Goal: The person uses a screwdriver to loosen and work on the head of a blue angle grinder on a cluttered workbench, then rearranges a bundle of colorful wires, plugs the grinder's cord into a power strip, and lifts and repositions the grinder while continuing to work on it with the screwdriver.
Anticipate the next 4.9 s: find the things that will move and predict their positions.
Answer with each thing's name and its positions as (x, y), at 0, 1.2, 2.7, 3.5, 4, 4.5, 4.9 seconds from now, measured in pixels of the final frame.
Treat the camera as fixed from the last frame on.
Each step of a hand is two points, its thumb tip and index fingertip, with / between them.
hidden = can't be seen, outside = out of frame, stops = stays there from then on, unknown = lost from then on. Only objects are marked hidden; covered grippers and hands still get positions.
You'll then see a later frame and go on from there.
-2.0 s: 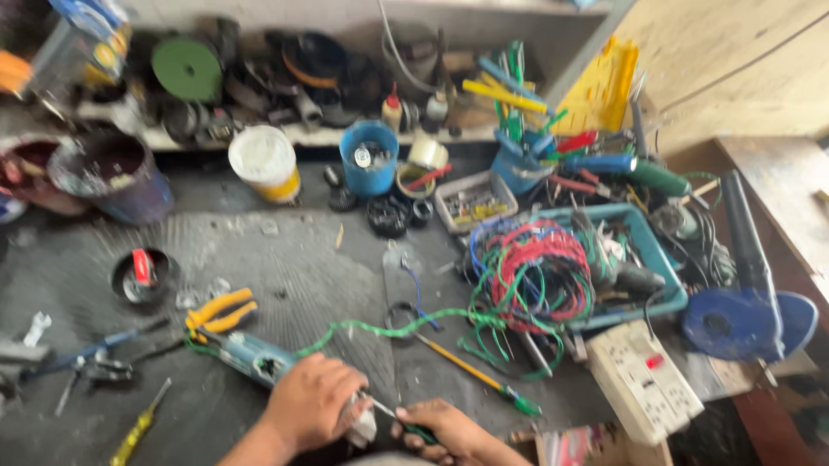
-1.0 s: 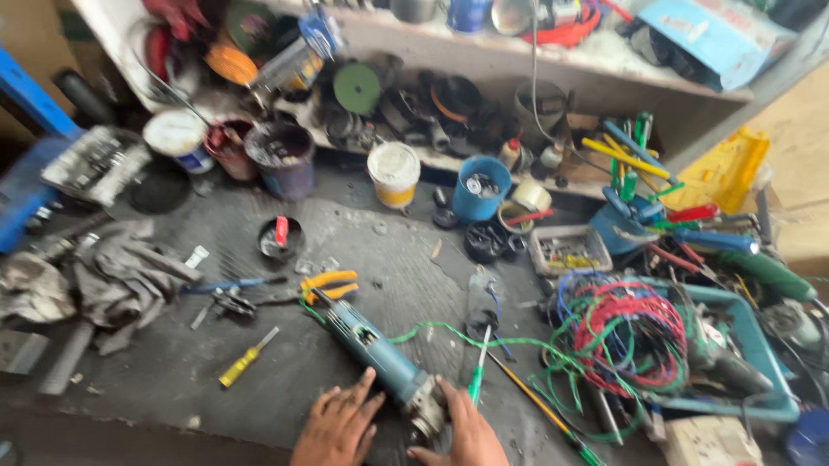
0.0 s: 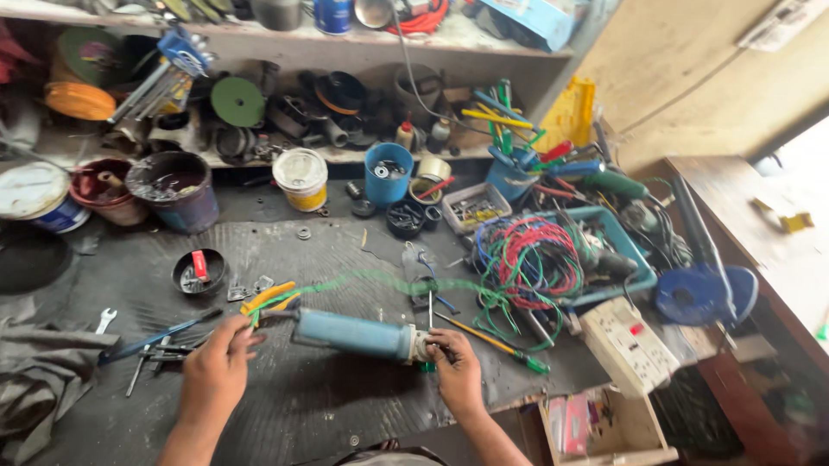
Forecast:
blue angle grinder: (363, 337) (354, 366) (389, 358) stops
bundle of colorful wires: (528, 261) (528, 261) (645, 209) (531, 306) (531, 306) (532, 269) (538, 235)
green twisted power cord: (382, 278) (430, 318) stops
left hand: (246, 334)/(247, 321) (409, 386)/(414, 340) (387, 384)/(385, 336) (401, 384)/(398, 337) (408, 381)/(405, 336) stops
right hand: (431, 347)/(431, 339) (480, 361)/(487, 344) (666, 210)/(697, 164) (566, 361)/(566, 357) (573, 372)/(565, 341) (550, 300)/(547, 270) (561, 228)/(562, 221)

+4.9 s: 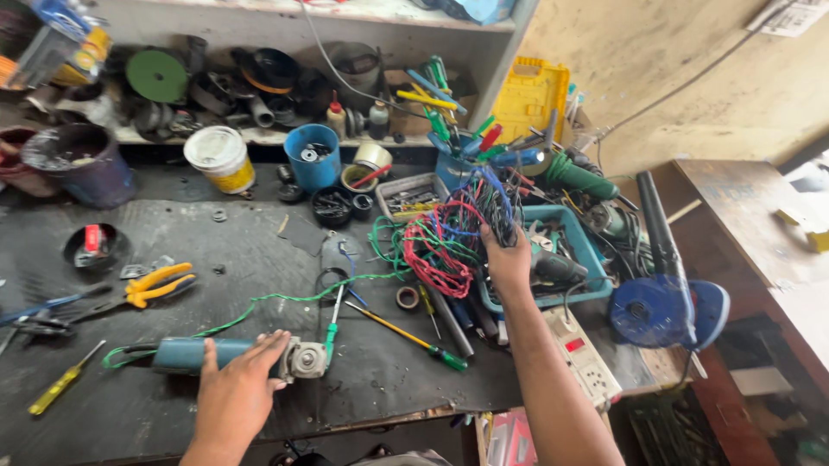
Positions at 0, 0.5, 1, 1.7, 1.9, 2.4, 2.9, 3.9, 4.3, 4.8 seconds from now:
bundle of colorful wires: (460, 233) (486, 245) (438, 253) (415, 301) (415, 301) (413, 294) (348, 273) (337, 251) (428, 285) (430, 298)
left hand: (281, 384)/(286, 329) (276, 383)/(285, 330) (274, 386)/(283, 330) (277, 390)/(279, 330) (355, 368)/(356, 328) (431, 335)/(405, 280) (277, 263)/(301, 247) (262, 238)/(298, 244) (458, 332)/(465, 291) (378, 261)/(378, 259)
right hand: (483, 226)/(489, 219) (542, 244)/(540, 237) (439, 304)/(457, 251) (444, 397)/(445, 385) (473, 367)/(474, 354) (416, 386)/(415, 352) (434, 395)/(431, 379) (436, 392)/(433, 378) (437, 395)/(439, 384) (456, 332)/(512, 295)

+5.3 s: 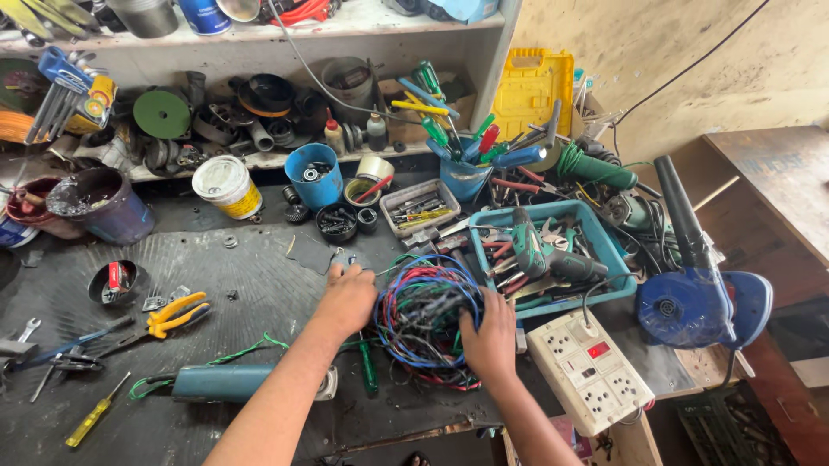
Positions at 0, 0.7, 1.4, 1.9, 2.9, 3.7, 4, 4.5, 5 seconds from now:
blue angle grinder: (246, 383) (246, 383) (246, 383) (246, 383) (246, 383) (246, 383) (246, 383) (246, 383) (221, 389)
bundle of colorful wires: (427, 317) (423, 315) (396, 284) stops
green twisted power cord: (278, 343) (393, 196) (388, 246) (403, 249) (437, 221) (381, 213) (369, 217) (349, 231) (360, 227)
left hand: (366, 300)/(371, 304) (344, 128)/(343, 122) (368, 229)/(368, 226) (362, 258)/(348, 199) (367, 258)/(383, 217) (364, 440)/(375, 430) (350, 462)/(356, 447) (158, 407)/(153, 392) (183, 390)/(177, 392)
right hand: (463, 312)/(480, 286) (473, 332)/(477, 300) (409, 272)/(412, 254) (593, 290)/(580, 290) (591, 361)/(590, 348) (577, 353)/(589, 360) (570, 354)/(576, 356) (561, 351)/(568, 347) (565, 344)/(577, 343)

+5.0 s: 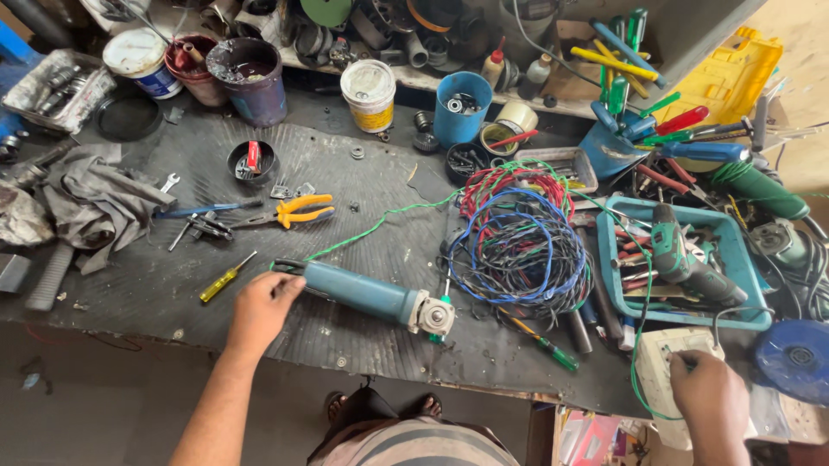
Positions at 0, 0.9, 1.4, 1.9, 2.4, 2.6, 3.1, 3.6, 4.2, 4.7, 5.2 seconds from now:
blue angle grinder: (373, 296) (368, 302) (359, 308) (360, 312) (365, 306) (370, 302) (372, 298) (370, 301) (401, 262) stops
left hand: (302, 282)/(292, 281) (299, 287)/(292, 283) (301, 294)/(290, 295) (294, 308)/(281, 307) (297, 302)/(287, 304) (302, 299)/(290, 305) (307, 298)/(298, 295) (304, 296)/(297, 292) (401, 263)/(379, 264) (408, 254)/(398, 241) (410, 235)/(384, 218)
right hand: (671, 356)/(681, 359) (671, 354)/(671, 349) (676, 362)/(685, 362) (678, 375)/(679, 367) (674, 369)/(675, 361) (672, 369)/(671, 362) (678, 367)/(677, 358) (679, 367)/(676, 360) (677, 364)/(676, 356) (674, 359)/(690, 366) (671, 359)/(685, 361)

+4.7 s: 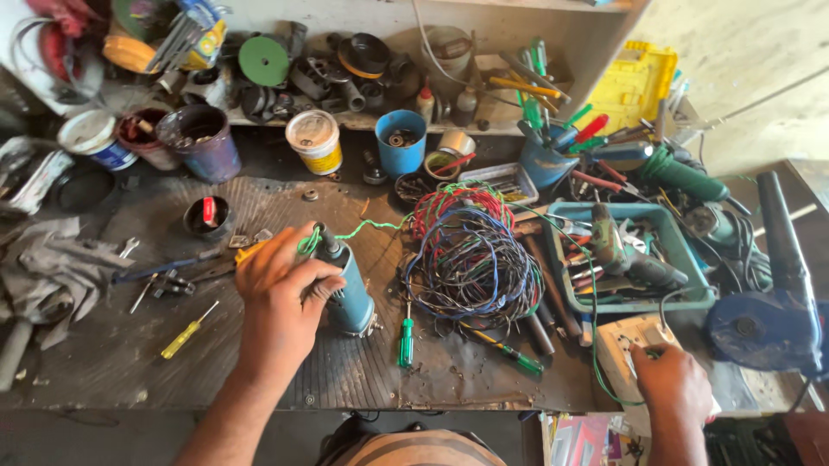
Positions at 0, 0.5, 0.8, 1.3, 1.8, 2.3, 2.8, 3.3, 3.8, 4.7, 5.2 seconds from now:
blue angle grinder: (347, 287) (345, 288) (354, 287) (359, 285) (360, 291) (335, 303) (334, 303) (337, 303) (371, 296) (351, 293) (352, 292)
left hand: (346, 282)/(335, 272) (349, 265)/(324, 253) (365, 254)/(326, 242) (374, 260)/(338, 231) (367, 264)/(350, 247) (346, 260)/(335, 253) (337, 272)/(326, 267) (337, 274)/(327, 268) (376, 265)/(359, 252) (348, 255)/(330, 239) (349, 255)/(329, 238)
right hand: (633, 348)/(651, 352) (631, 349)/(646, 349) (632, 348)/(647, 351) (632, 347)/(644, 352) (669, 359)/(679, 358) (699, 426)/(706, 429) (694, 428)/(699, 427) (693, 424)/(700, 428) (668, 417)/(678, 415) stops

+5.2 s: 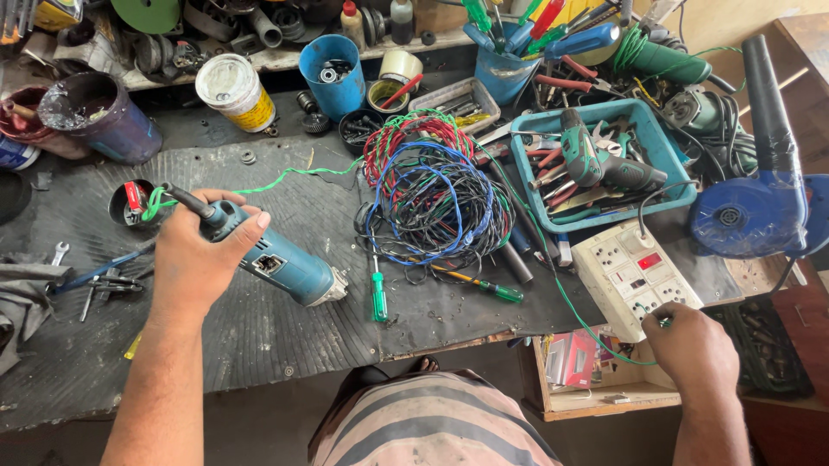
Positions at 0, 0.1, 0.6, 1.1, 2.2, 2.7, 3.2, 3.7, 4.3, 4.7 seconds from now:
blue angle grinder: (280, 260) (280, 260) (277, 259) (276, 259) (275, 270) (298, 282) (263, 308) (281, 296) (303, 309) (307, 315)
left hand: (263, 219)/(239, 204) (265, 219)/(241, 205) (265, 219)/(239, 205) (267, 222)/(240, 205) (254, 233)/(237, 222) (204, 256)/(201, 241) (272, 254)/(265, 242) (287, 252)/(278, 241) (296, 257)/(285, 247) (299, 263)/(287, 252)
right hand: (646, 320)/(658, 315) (646, 319)/(657, 316) (648, 316)/(658, 313) (649, 316)/(657, 313) (641, 307)/(652, 298) (394, 384)/(386, 367) (637, 327)/(649, 326) (659, 316)/(664, 320) stops

